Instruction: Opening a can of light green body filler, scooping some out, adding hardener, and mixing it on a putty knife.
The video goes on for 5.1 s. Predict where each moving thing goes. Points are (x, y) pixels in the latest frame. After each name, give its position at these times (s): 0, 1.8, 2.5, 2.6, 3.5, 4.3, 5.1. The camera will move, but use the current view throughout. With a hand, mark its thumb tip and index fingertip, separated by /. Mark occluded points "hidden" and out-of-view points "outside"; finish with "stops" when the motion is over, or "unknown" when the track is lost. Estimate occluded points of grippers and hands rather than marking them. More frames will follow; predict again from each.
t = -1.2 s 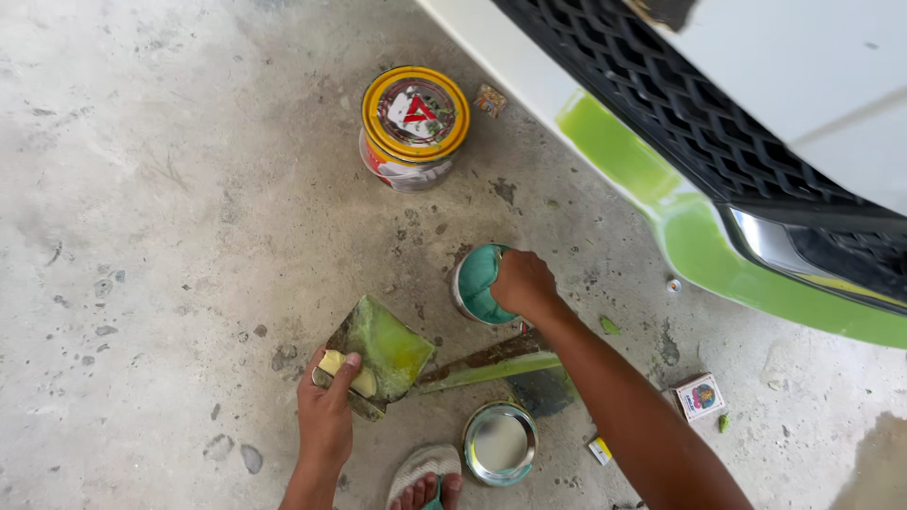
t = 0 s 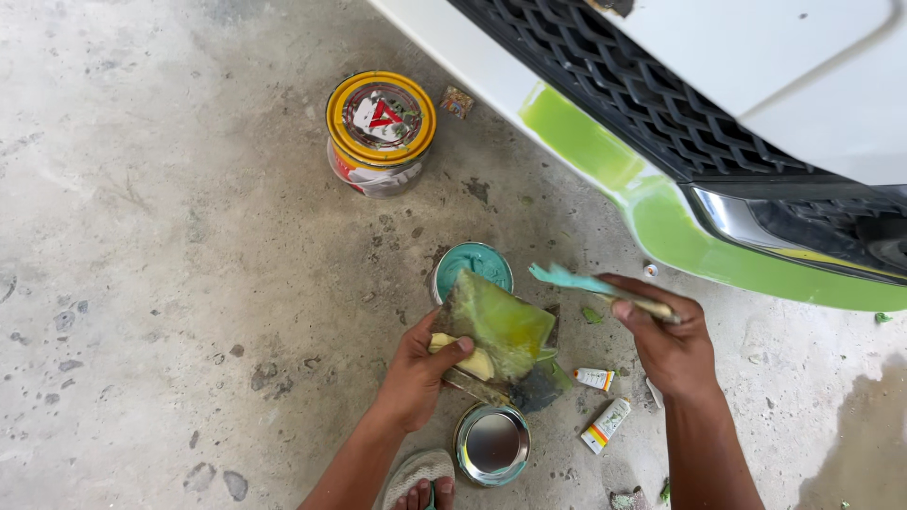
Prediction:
putty knife with yellow-green stained blade: (490, 334) (428, 378) (540, 317) (539, 317) (549, 355) (534, 336) (529, 338)
putty knife with dark green-gray blade: (602, 290) (636, 311) (630, 335) (632, 330) (642, 307) (658, 338) (673, 347)
left hand: (473, 349)/(477, 318) (408, 402)/(413, 373) (552, 346)/(561, 320) (552, 347)/(562, 318) (529, 360)/(535, 339) (511, 344)/(513, 314) (505, 342)/(509, 313)
right hand: (617, 317)/(614, 288) (659, 349)/(656, 334) (669, 376)/(628, 358) (686, 386)/(626, 351) (671, 346)/(634, 326) (676, 373)/(675, 350) (683, 387)/(700, 356)

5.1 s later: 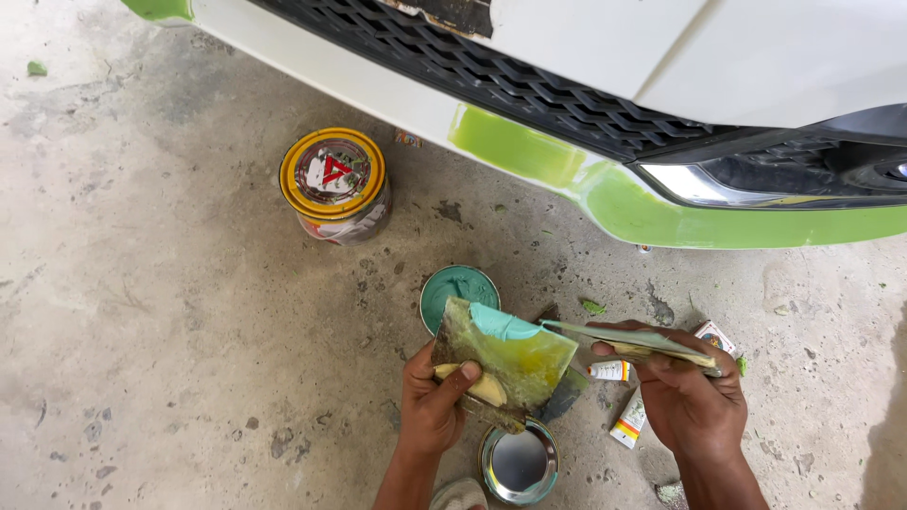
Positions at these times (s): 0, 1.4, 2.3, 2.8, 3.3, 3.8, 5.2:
putty knife with yellow-green stained blade: (499, 361) (505, 373) (508, 364) (507, 364) (514, 374) (534, 355) (519, 320)
putty knife with dark green-gray blade: (631, 344) (609, 362) (652, 342) (637, 369) (650, 350) (695, 346) (652, 343)
left hand: (474, 371)/(476, 340) (483, 381)/(485, 354) (486, 374)/(485, 339) (484, 374)/(484, 340) (494, 380)/(500, 344) (509, 367)/(515, 342) (498, 339)/(499, 308)
right hand: (652, 383)/(656, 351) (638, 377)/(604, 364) (665, 375)/(657, 347) (650, 395)/(637, 372) (654, 379)/(652, 346) (697, 355)/(664, 300) (662, 348)/(677, 330)

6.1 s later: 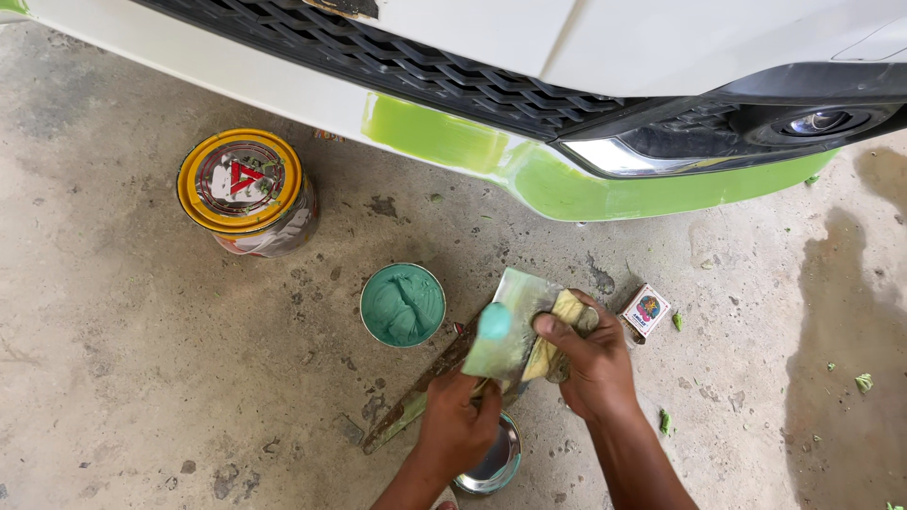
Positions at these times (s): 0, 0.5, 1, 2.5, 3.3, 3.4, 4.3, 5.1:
putty knife with yellow-green stained blade: (479, 385) (460, 331) (294, 358) (415, 346) (421, 356) (426, 356) (426, 357) (446, 359)
putty knife with dark green-gray blade: (524, 329) (530, 313) (457, 300) (465, 295) (526, 278) (530, 304) (550, 302) (560, 341)
left hand: (492, 388)/(497, 344) (470, 360)/(462, 329) (295, 400)/(272, 361) (420, 361)/(414, 328) (401, 379)/(397, 352) (406, 381)/(403, 343) (407, 376)/(401, 346) (423, 378)/(419, 345)
right hand: (547, 328)/(562, 309) (563, 345)/(537, 351) (489, 319)/(451, 302) (504, 315)/(479, 325) (537, 309)/(522, 294) (549, 324)/(536, 303) (564, 328)/(555, 307) (577, 363)/(569, 342)

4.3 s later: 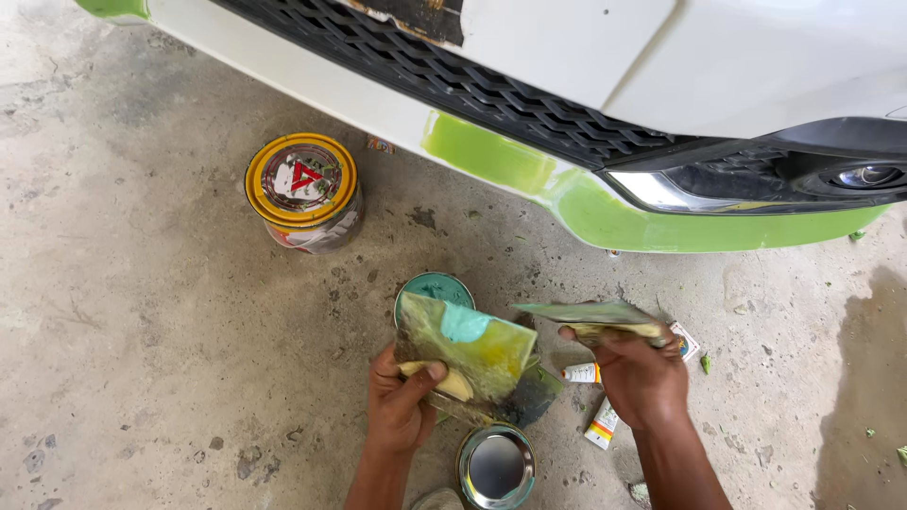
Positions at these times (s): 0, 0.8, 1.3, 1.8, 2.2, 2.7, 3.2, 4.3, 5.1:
putty knife with yellow-green stained blade: (462, 357) (480, 362) (480, 356) (474, 360) (560, 358) (526, 336) (512, 344) (488, 441) (497, 366)
putty knife with dark green-gray blade: (588, 319) (597, 355) (608, 345) (609, 350) (657, 390) (647, 319) (575, 326) (547, 348) (600, 327)
left hand: (442, 372)/(439, 343) (457, 376)/(455, 346) (462, 376)/(461, 347) (453, 378)/(454, 353) (539, 375)/(554, 339) (508, 366)/(507, 339) (512, 382)/(489, 337) (506, 396)/(517, 406) (488, 389)/(484, 366)
right hand: (600, 345)/(593, 324) (611, 379)/(606, 357) (612, 375)/(611, 341) (602, 363)/(582, 342) (630, 354)/(599, 326) (654, 324)/(657, 306) (577, 330)/(586, 326) (552, 346)/(554, 321) (615, 331)/(628, 320)

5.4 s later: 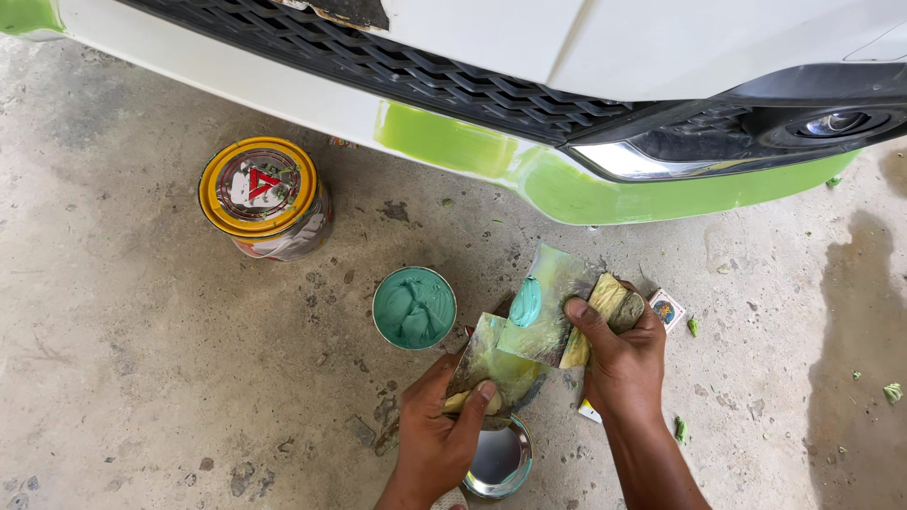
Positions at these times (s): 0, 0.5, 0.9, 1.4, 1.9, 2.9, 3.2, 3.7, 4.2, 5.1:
putty knife with yellow-green stained blade: (493, 368) (500, 363) (478, 339) (499, 369) (481, 362) (467, 358) (468, 367) (455, 353) (493, 366) (473, 358)
putty knife with dark green-gray blade: (560, 309) (610, 301) (559, 342) (572, 322) (589, 325) (590, 344) (566, 338) (596, 325) (632, 331) (573, 366)
left hand: (490, 391)/(488, 364) (484, 380)/(485, 359) (488, 362)/(487, 331) (471, 377)/(471, 347) (451, 379)/(445, 358) (446, 371)/(441, 338) (447, 378)/(445, 349) (435, 372)/(429, 341) (468, 376)/(465, 335) (449, 373)/(450, 350)
right hand: (575, 313)/(595, 304) (626, 323)/(628, 302) (597, 374)/(570, 375) (602, 334)/(570, 329) (575, 347)/(574, 321) (586, 364)/(580, 344) (585, 351)/(562, 343) (591, 345)/(584, 319) (622, 362)/(624, 320) (570, 360)/(546, 343)

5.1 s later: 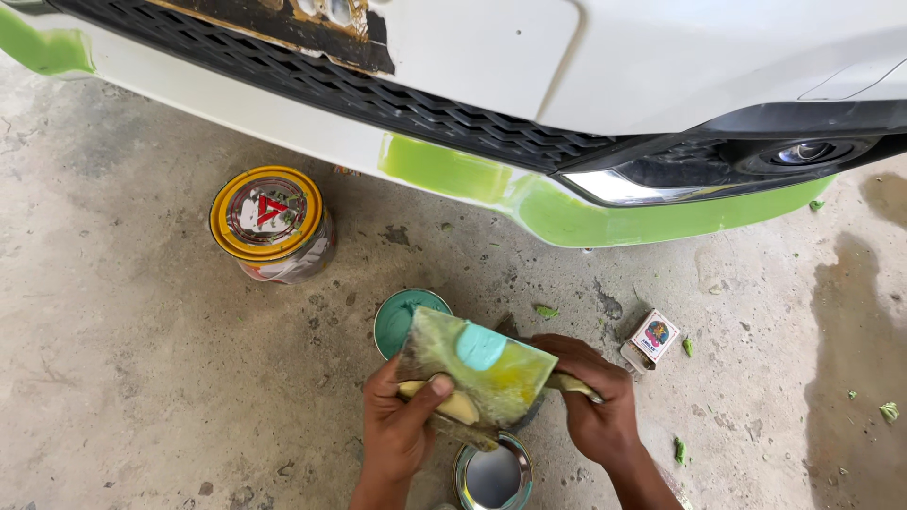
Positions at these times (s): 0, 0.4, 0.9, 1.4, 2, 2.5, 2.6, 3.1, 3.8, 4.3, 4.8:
putty knife with yellow-green stained blade: (471, 373) (515, 352) (567, 400) (393, 441) (305, 457) (322, 449) (327, 453) (346, 432) (311, 458) (337, 432) (340, 434)
putty knife with dark green-gray blade: (567, 381) (651, 371) (577, 329) (341, 403) (260, 419) (277, 405) (281, 413) (279, 426) (239, 439) (270, 428) (268, 433)
yellow filler can lid with shiny metal underside: (493, 475) (493, 475) (493, 475) (493, 475) (493, 475) (494, 463) (493, 469) (463, 417) (409, 325) (399, 334) (396, 336)
left hand: (447, 387)/(448, 365) (498, 370)/(507, 335) (533, 413)/(537, 376) (384, 467)/(367, 433) (295, 483)/(267, 450) (310, 473)/(287, 439) (315, 475)/(293, 445) (327, 458)/(316, 433) (291, 482)/(272, 455) (323, 460)/(312, 436) (322, 465)/(311, 442)
right hand: (564, 375)/(540, 359) (634, 363)/(599, 313) (604, 325)/(608, 295) (463, 400)/(458, 380) (503, 441)/(505, 429) (539, 440)/(545, 449) (533, 445)/(535, 454) (429, 374)/(424, 373) (430, 382)/(414, 368) (424, 376)/(412, 382) unknown

